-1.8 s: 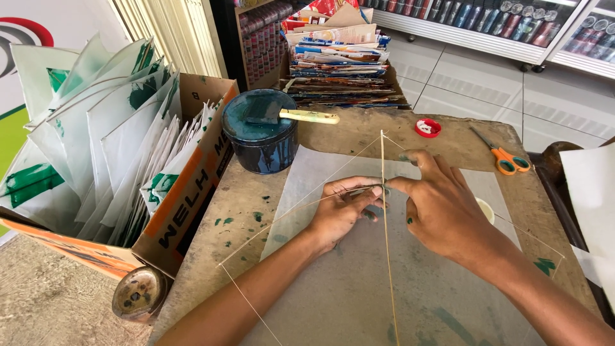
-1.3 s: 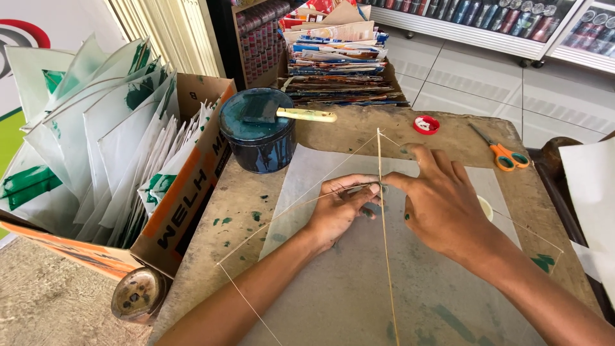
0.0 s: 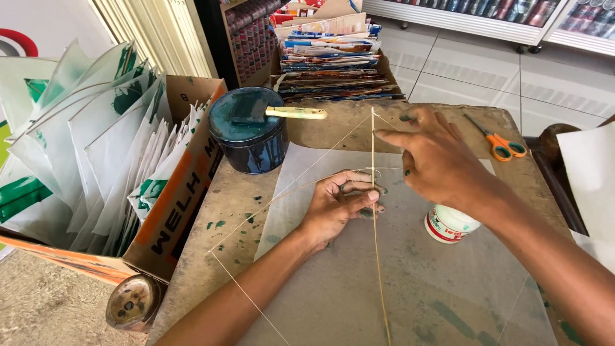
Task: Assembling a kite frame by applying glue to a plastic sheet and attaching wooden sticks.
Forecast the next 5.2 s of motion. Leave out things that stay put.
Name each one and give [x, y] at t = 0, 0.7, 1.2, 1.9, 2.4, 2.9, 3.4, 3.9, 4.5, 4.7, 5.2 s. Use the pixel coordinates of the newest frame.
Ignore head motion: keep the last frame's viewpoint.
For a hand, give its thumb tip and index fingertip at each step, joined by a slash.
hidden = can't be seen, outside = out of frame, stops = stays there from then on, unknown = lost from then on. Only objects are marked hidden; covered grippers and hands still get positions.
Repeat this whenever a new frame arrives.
right hand: [407, 160]/[377, 141] [410, 141]/[383, 120] [410, 135]/[386, 118] [397, 119]/[385, 112] [414, 122]/[390, 107] [415, 135]/[387, 108] [419, 136]/[383, 103] [418, 140]/[388, 105] [412, 178]/[381, 156] [412, 191]/[382, 169] [419, 195]/[386, 175]

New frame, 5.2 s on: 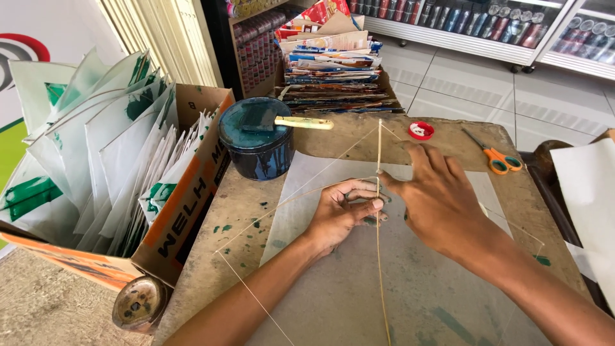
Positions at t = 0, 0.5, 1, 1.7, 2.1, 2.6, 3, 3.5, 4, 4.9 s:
bamboo and string kite frame: [378, 227] [378, 227] [378, 227] [379, 226] [379, 227] [383, 224] [393, 218] [400, 224] stops
left hand: [383, 203]/[379, 189] [382, 203]/[379, 189] [381, 202]/[378, 189] [383, 201]/[381, 187] [381, 200]/[381, 187] [384, 207]/[382, 183] [394, 228]/[392, 194] [399, 239]/[402, 204] stops
right hand: [422, 204]/[391, 184] [420, 192]/[386, 167] [422, 198]/[387, 182] [416, 201]/[389, 186] [422, 187]/[408, 161] [407, 176]/[390, 144] [423, 166]/[409, 135] [456, 232]/[464, 205] [446, 242]/[452, 222] [456, 246]/[458, 215]

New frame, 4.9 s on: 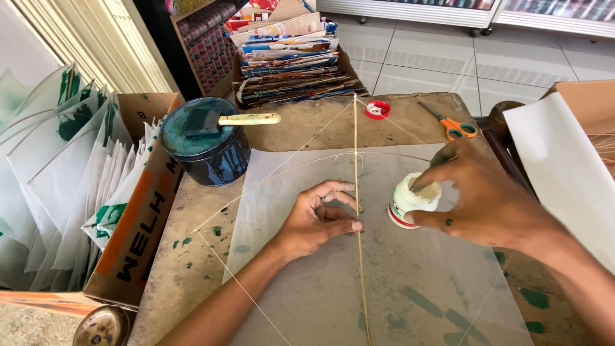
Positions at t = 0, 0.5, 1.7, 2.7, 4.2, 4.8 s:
right hand: [408, 224]/[409, 192] [391, 166]/[358, 153] [388, 172]/[355, 164] [390, 176]/[352, 147] [388, 185]/[345, 158] [390, 168]/[350, 134]

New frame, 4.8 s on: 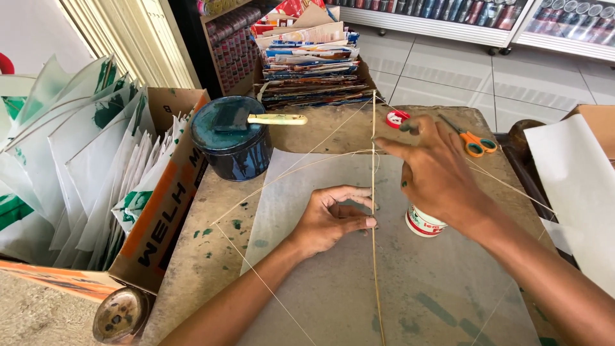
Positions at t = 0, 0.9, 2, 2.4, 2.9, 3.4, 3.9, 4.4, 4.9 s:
left hand: [373, 225]/[374, 196] [372, 223]/[373, 192] [371, 219]/[371, 195] [370, 219]/[370, 194] [370, 212]/[372, 188] [371, 213]/[372, 185] [379, 232]/[378, 202] [382, 237]/[379, 204] [384, 238]/[382, 209]
right hand: [413, 176]/[376, 141] [400, 165]/[374, 140] [414, 199]/[381, 167] [405, 207]/[367, 181] [404, 231]/[403, 194] [374, 249]/[386, 215] [381, 244]/[396, 215] [430, 220]/[445, 189] [418, 228]/[436, 225]

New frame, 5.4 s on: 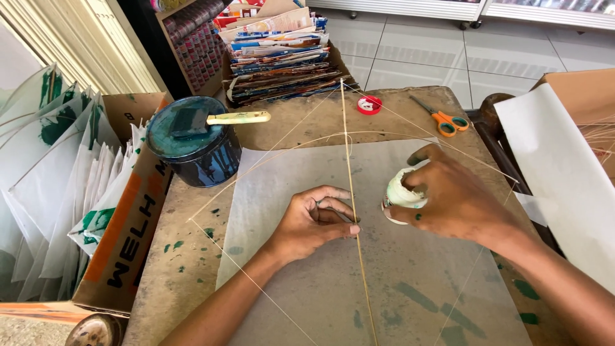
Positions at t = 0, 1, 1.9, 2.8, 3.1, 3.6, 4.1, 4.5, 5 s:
left hand: [355, 233]/[350, 199] [350, 225]/[345, 190] [347, 226]/[344, 192] [350, 225]/[348, 191] [350, 225]/[348, 190] [348, 223]/[347, 193] stops
right hand: [391, 215]/[409, 212] [352, 189]/[348, 157] [370, 186]/[356, 174] [365, 183]/[353, 160] [368, 180]/[351, 158] [365, 185]/[347, 167] [369, 191]/[349, 178] [368, 195]/[347, 181] [366, 203]/[345, 183]

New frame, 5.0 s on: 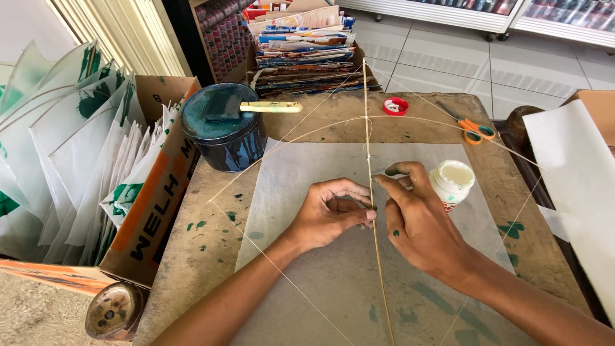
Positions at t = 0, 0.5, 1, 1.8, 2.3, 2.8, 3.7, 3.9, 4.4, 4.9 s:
right hand: [393, 201]/[373, 179] [400, 190]/[383, 170] [398, 197]/[371, 170] [414, 213]/[377, 176] [409, 171]/[366, 133] [407, 195]/[370, 172] [417, 219]/[373, 190] [417, 207]/[378, 179] [406, 201]/[375, 162] [410, 198]/[376, 159]

